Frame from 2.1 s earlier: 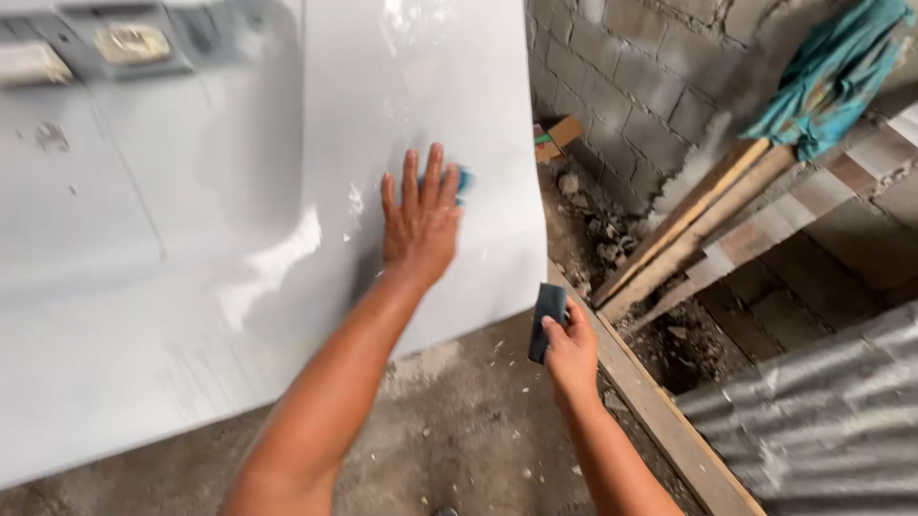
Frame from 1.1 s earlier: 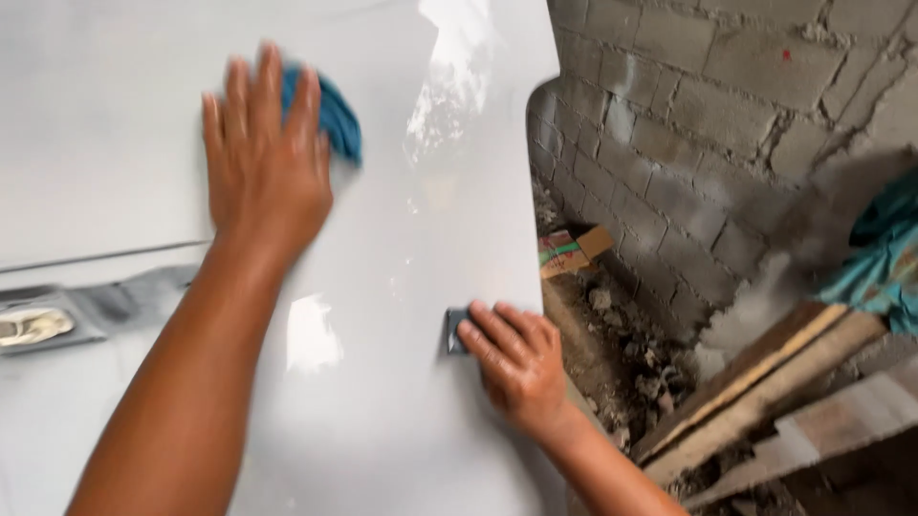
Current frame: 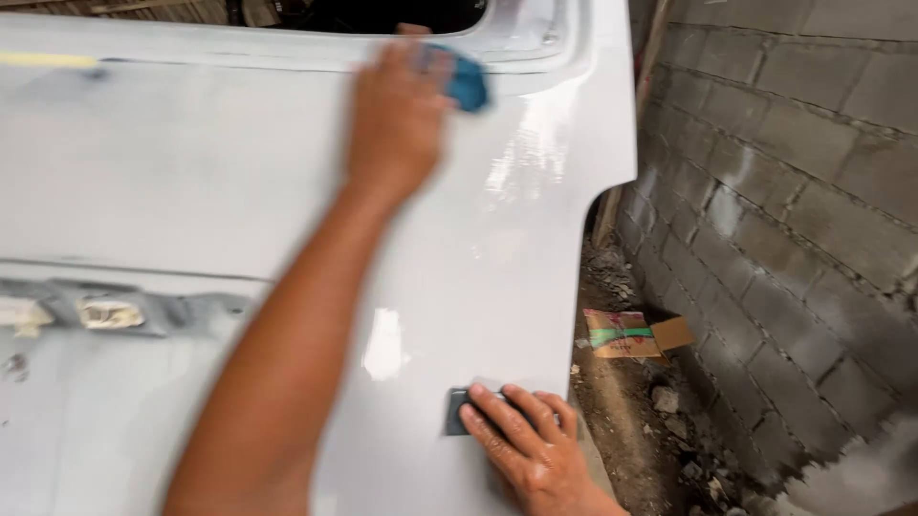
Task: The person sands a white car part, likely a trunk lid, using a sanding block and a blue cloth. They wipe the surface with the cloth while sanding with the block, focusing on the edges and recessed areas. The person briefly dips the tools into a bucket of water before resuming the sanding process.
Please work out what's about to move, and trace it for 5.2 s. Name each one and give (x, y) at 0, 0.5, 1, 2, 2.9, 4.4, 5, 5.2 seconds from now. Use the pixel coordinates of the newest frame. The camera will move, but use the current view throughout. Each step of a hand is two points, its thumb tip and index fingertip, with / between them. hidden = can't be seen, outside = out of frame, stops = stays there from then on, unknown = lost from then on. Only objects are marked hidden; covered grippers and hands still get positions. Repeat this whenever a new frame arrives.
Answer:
blue cloth: (456, 77) (353, 198) (109, 123) outside outside outside outside outside
dark gray sanding block: (465, 411) (442, 150) (504, 154) (424, 120) (72, 161) outside outside outside
left hand: (444, 100)/(439, 53) (352, 245)/(354, 186) (135, 168)/(109, 115) outside (2, 212)/outside outside outside outside
right hand: (491, 449)/(465, 409) (443, 178)/(441, 129) (485, 180)/(493, 137) (418, 151)/(422, 112) (119, 202)/(68, 167) outside outside outside

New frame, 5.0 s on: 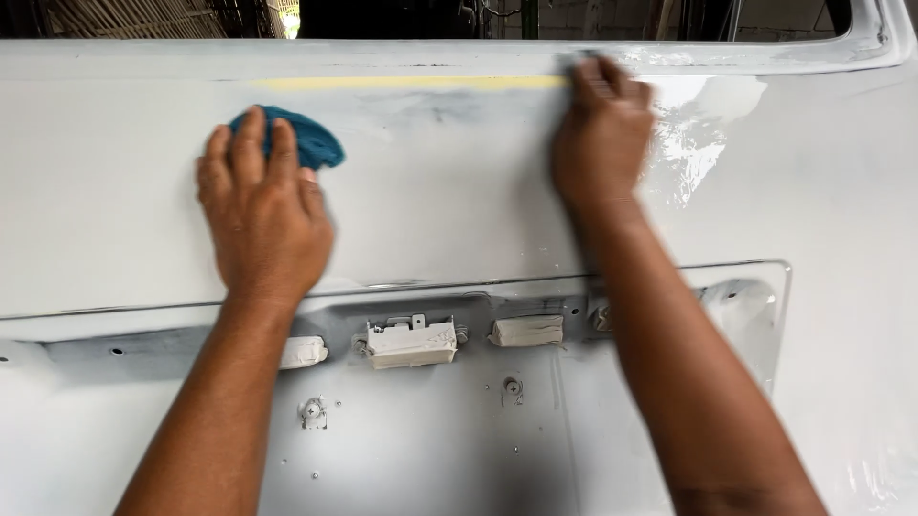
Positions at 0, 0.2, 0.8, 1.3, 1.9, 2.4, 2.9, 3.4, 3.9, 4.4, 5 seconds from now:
blue cloth: (291, 140) (336, 124) (517, 118) (311, 118) (305, 126) (304, 124) (319, 124) (311, 128) (318, 124) (313, 125) (313, 129)
dark gray sanding block: (581, 69) (422, 99) (654, 109) (385, 77) (532, 56) (503, 50) (475, 81) (495, 70) (580, 67) (570, 58) (565, 74)
left hand: (312, 172)/(286, 127) (333, 158)/(313, 109) (507, 146)/(508, 102) (326, 164)/(305, 111) (316, 169)/(296, 119) (314, 170)/(291, 120) (328, 165)/(308, 115) (342, 168)/(318, 118) (345, 171)/(326, 121) (341, 172)/(319, 122) (344, 174)/(320, 127)
right hand: (569, 93)/(549, 63) (466, 134)/(429, 96) (645, 143)/(640, 105) (419, 119)/(389, 79) (541, 90)/(518, 58) (518, 85)/(493, 57) (500, 132)/(471, 91) (515, 113)/(494, 78) (579, 99)/(581, 68) (551, 82)/(544, 60) (574, 112)/(555, 78)

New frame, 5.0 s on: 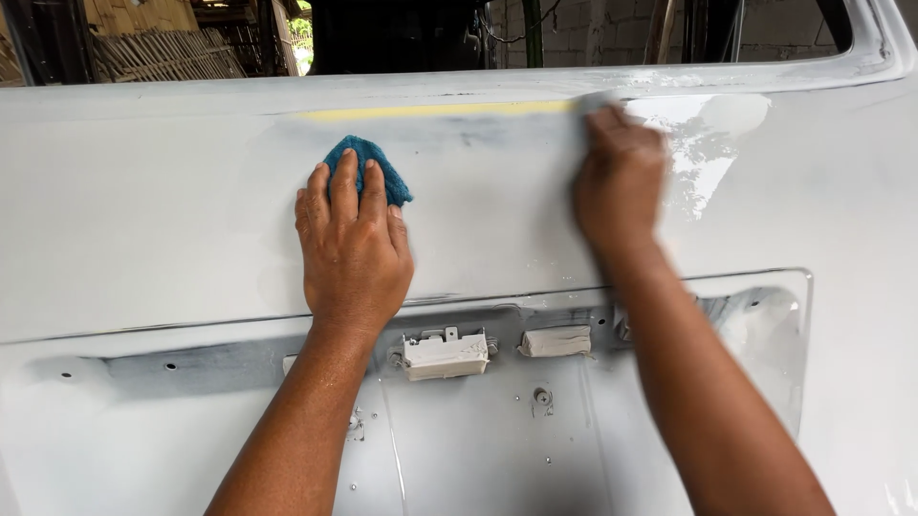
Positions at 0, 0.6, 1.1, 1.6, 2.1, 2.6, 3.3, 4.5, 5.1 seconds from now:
blue cloth: (366, 172) (377, 177) (385, 178) (387, 184) (391, 187) (475, 200) (490, 201) (300, 183) (261, 194)
dark gray sanding block: (595, 110) (442, 243) (435, 279) (513, 250) (471, 299) (541, 268) (772, 172) (388, 208) (462, 98)
left hand: (394, 212)/(371, 169) (395, 214)/(377, 170) (389, 217)/(373, 176) (392, 222)/(377, 182) (411, 225)/(391, 186) (504, 236)/(477, 195) (520, 240)/(498, 195) (326, 223)/(297, 180) (296, 234)/(264, 190)
right hand: (605, 144)/(586, 114) (487, 284)/(450, 255) (508, 288)/(467, 264) (554, 289)/(528, 256) (522, 323)/(489, 294) (588, 304)/(550, 276) (741, 198)/(775, 161) (406, 308)/(411, 203) (403, 181)/(444, 96)

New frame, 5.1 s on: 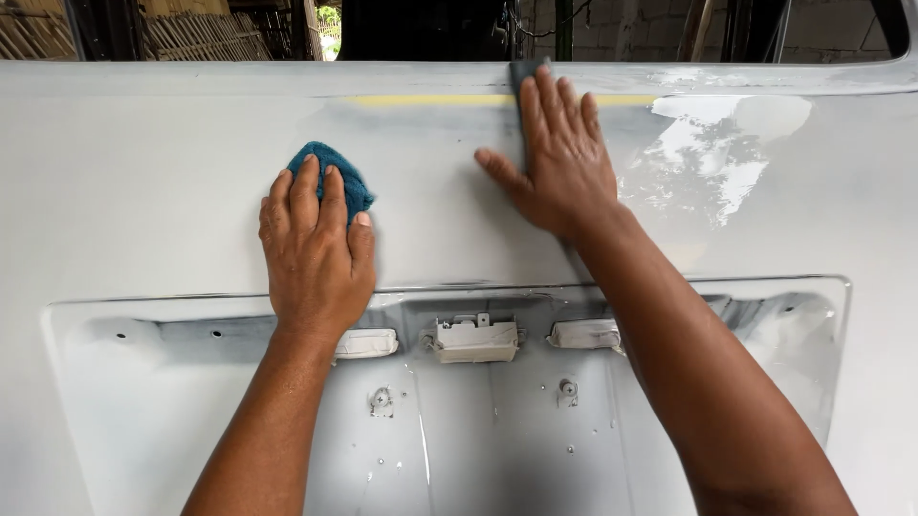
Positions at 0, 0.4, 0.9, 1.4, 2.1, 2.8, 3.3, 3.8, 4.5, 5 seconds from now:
blue cloth: (330, 182) (324, 182) (318, 186) (334, 183) (386, 180) (455, 188) (487, 197) (789, 195) (633, 129) (355, 113)
dark gray sanding block: (529, 89) (511, 87) (670, 146) (815, 191) (658, 232) (730, 177) (665, 169) (871, 216) (744, 150) (764, 137)
left hand: (361, 221)/(332, 178) (355, 220)/(326, 178) (351, 223)/(322, 181) (367, 219)/(333, 181) (421, 215)/(387, 179) (483, 224)/(456, 177) (508, 236)/(487, 193) (794, 231)/(797, 178) (652, 163)/(636, 116) (370, 145)/(336, 107)
right hand: (466, 172)/(510, 86) (450, 174)/(493, 85) (616, 201)/(681, 133) (735, 217)/(822, 182) (608, 327)/(660, 237) (686, 255)/(739, 172) (644, 257)/(666, 173) (837, 244)/(878, 215) (732, 195)/(752, 144) (750, 181)/(771, 126)

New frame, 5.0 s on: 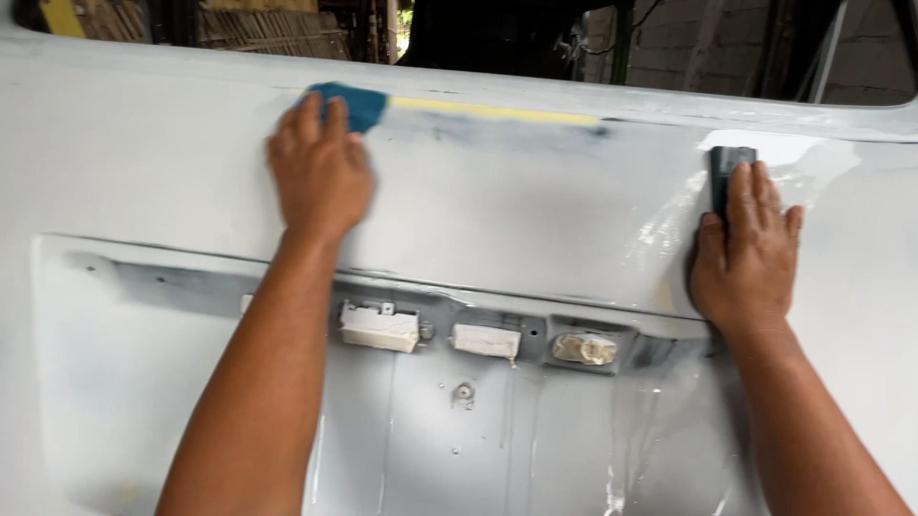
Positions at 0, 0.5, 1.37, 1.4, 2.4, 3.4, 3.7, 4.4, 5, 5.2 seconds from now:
blue cloth: (347, 110) (305, 179) (271, 193) (270, 194) (291, 203) (513, 231) (598, 224) (837, 281) (876, 323) outside
dark gray sanding block: (732, 175) (383, 160) (519, 152) (513, 147) (635, 255) (719, 307) (833, 359) outside outside outside
left hand: (355, 139)/(333, 104) (310, 213)/(295, 173) (279, 228)/(265, 191) (279, 228)/(264, 191) (300, 236)/(290, 199) (516, 272)/(517, 229) (604, 265)/(603, 216) (838, 325)/(846, 274) (869, 365)/(889, 322) outside
right hand: (711, 218)/(742, 165) (370, 239)/(386, 165) (458, 202)/(513, 143) (464, 189)/(523, 136) (574, 302)/(645, 247) (663, 385)/(728, 312) (762, 429)/(843, 363) outside outside outside

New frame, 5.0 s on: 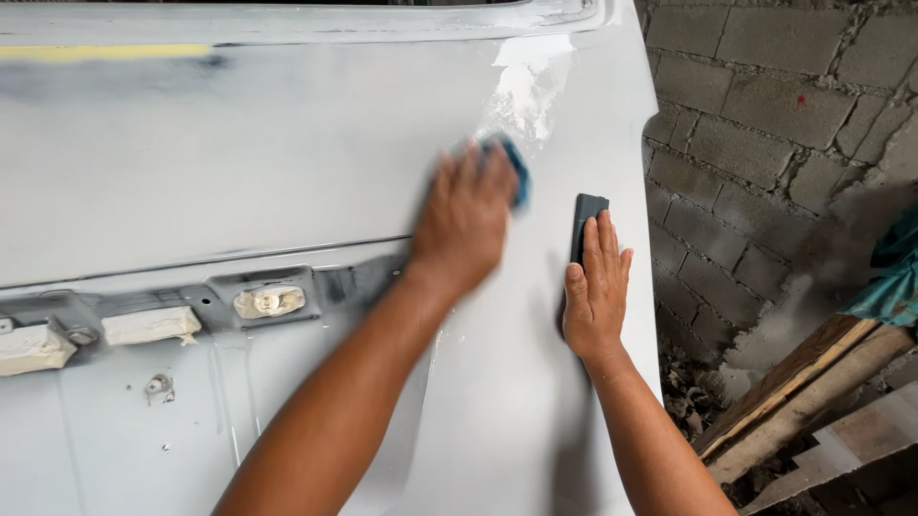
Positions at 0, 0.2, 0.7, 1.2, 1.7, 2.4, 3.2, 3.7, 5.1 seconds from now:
blue cloth: (499, 172) (507, 416) (443, 303) (308, 455) (275, 455) (263, 454) (174, 461) stops
dark gray sanding block: (588, 224) (591, 223) (494, 221) (360, 384) (348, 406) (333, 335) (321, 329) (316, 329) (251, 424)
left hand: (500, 210)/(509, 168) (488, 455)/(517, 414) (454, 351)/(449, 297) (303, 507)/(303, 447) (271, 504)/(270, 446) (258, 505)/(259, 446) (177, 511)/(164, 453) (185, 507)/(169, 449) (181, 505)/(171, 450)
right hand: (573, 266)/(590, 220) (556, 268)/(589, 219) (473, 281)/(488, 222) (377, 459)/(365, 397) (374, 427)/(355, 414) (350, 389)/(330, 355) (330, 379)/(317, 337) (313, 374)/(303, 335) (295, 448)/(256, 438)

